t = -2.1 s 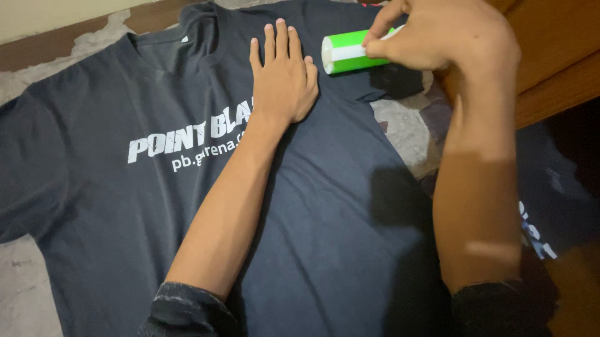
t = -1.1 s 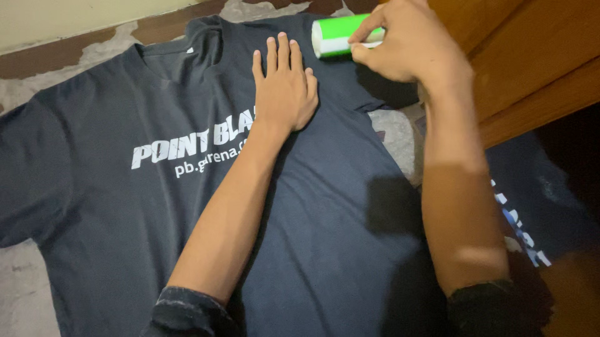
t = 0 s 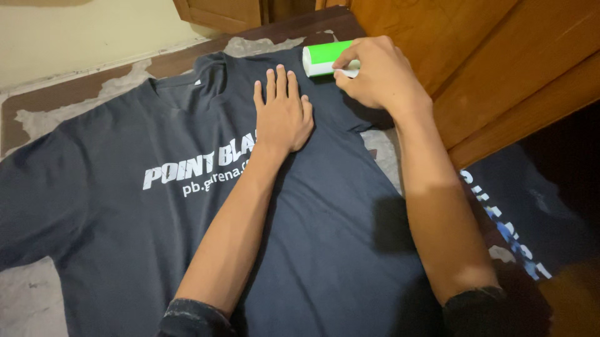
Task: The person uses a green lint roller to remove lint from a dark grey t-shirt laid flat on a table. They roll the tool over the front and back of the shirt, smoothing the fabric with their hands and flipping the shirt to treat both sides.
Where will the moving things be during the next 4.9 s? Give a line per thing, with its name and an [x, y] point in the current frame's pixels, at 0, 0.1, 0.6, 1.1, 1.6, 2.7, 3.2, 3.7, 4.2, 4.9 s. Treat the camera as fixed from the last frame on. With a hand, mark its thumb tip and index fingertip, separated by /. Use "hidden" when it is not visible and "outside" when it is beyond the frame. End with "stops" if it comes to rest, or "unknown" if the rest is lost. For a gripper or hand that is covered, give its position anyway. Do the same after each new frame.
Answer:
green lint roller with white handle: [335, 60] [333, 64] [333, 64] [333, 64] [344, 86] [336, 75] [334, 75] [329, 62] stops
right hand: [335, 73]/[335, 63] [339, 79]/[340, 68] [339, 79]/[340, 65] [338, 80]/[340, 64] [362, 90]/[362, 75] [350, 85]/[351, 72] [347, 85]/[348, 71] [337, 78]/[334, 65] [339, 81]/[336, 66] [344, 80]/[357, 63]

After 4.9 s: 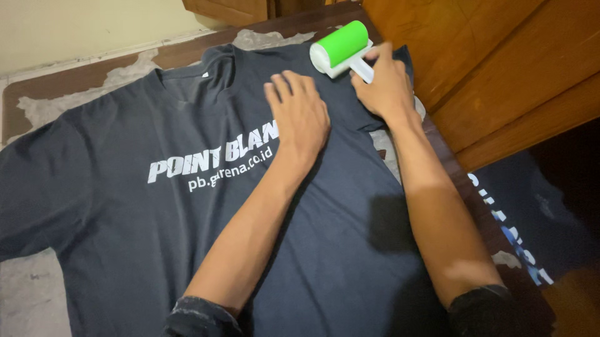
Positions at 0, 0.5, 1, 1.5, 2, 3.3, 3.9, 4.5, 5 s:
green lint roller with white handle: [345, 54] [353, 29] [346, 47] [370, 88] [394, 155] [387, 179] stops
dark grey printed t-shirt: [234, 208] [228, 208] [233, 208] [229, 226] [212, 234] [209, 307] [189, 335] [221, 307] [217, 279]
left hand: [319, 99]/[301, 75] [335, 104]/[322, 77] [324, 94]/[314, 74] [342, 130]/[336, 105] [338, 136]/[334, 127] [42, 239]/[84, 214] [150, 292]/[138, 278] outside outside
right hand: [357, 75]/[372, 57] [362, 57]/[369, 64] [344, 81]/[357, 73] [375, 119]/[383, 114] [395, 193]/[415, 192] [251, 209]/[232, 205] [188, 302]/[179, 276] [312, 276]/[304, 251] [263, 150]/[267, 140]

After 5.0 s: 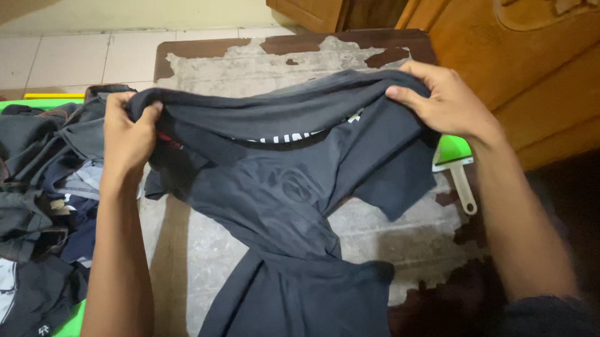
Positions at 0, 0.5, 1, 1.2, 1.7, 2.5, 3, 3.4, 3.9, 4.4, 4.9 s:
dark grey printed t-shirt: [291, 206] [302, 183] [302, 180] [302, 181] [303, 179] [310, 191] [300, 204] [310, 214] [284, 221] [304, 225] [304, 228]
left hand: [154, 104]/[141, 98] [188, 95]/[180, 75] [196, 96]/[171, 78] [193, 106]/[185, 84] [156, 100]/[151, 85] [288, 222]/[287, 209] [321, 336]/[311, 296] [297, 328]/[305, 320] outside outside outside
right hand: [389, 93]/[390, 87] [387, 99]/[391, 78] [395, 94]/[397, 71] [406, 86]/[403, 69] [419, 75]/[422, 69] [336, 196]/[340, 182] [340, 296]/[351, 270] outside/[315, 308] [392, 301]/[386, 287] outside outside

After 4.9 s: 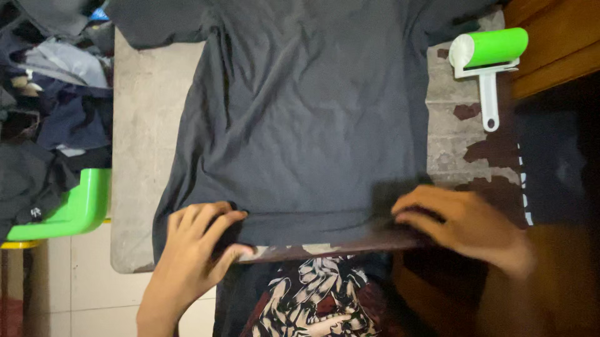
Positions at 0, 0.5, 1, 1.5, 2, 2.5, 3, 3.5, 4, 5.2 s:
green lint roller with white handle: [487, 63] [487, 63] [487, 63] [487, 63] [482, 66] [375, 95] outside stops
dark grey printed t-shirt: [314, 84] [318, 86] [308, 84] [312, 87] [312, 87] [312, 87] [312, 87] [316, 80] [314, 79] [309, 71]
left hand: [247, 247]/[237, 217] [266, 261]/[263, 235] [285, 261]/[276, 245] [356, 204]/[359, 179] [379, 104]/[387, 80] [384, 86]/[388, 44] [412, 43]/[412, 44] [416, 28]/[417, 36] [404, 18]/[407, 29] outside
right hand: [399, 221]/[393, 204] [417, 251]/[408, 233] [409, 218]/[407, 213] [456, 122]/[472, 112] [474, 107]/[491, 108] [374, 144]/[389, 131] [490, 20]/[506, 18] [494, 22]/[511, 22] [522, 65]/[533, 75] unknown

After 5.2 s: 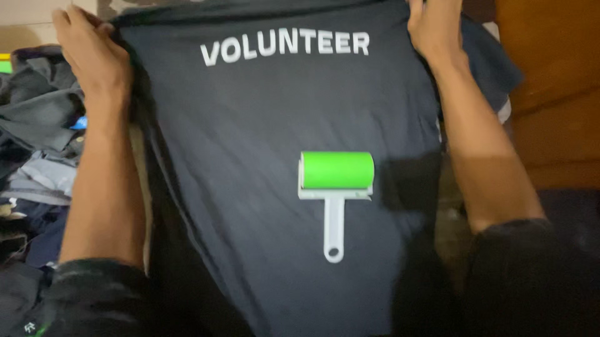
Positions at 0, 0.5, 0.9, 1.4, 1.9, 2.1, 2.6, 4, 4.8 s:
dark grey printed t-shirt: [291, 164] [293, 155] [294, 149] [292, 157] [282, 157] [268, 157] [268, 150] [285, 156] [286, 136]
left hand: [97, 37]/[94, 23] [117, 18]/[115, 11] outside outside [308, 16]/[312, 5] [376, 59]/[382, 47] [400, 95]/[417, 60] [289, 61]/[290, 39] [160, 77]/[133, 54]

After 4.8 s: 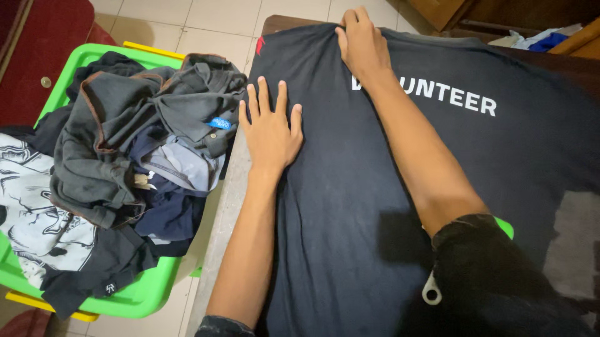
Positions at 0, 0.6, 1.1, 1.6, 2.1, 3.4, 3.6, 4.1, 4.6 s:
dark grey printed t-shirt: [398, 192] [381, 212] [386, 231] [394, 250] [401, 283] [412, 304] [407, 304] [424, 315] [411, 308]
left hand: [297, 109]/[280, 84] [283, 169]/[270, 139] [242, 254]/[236, 249] [242, 301]/[219, 284] outside outside outside outside outside
right hand: [337, 32]/[346, 25] [284, 143]/[287, 114] [276, 316]/[271, 264] outside/[301, 329] outside outside outside outside outside/[471, 335]

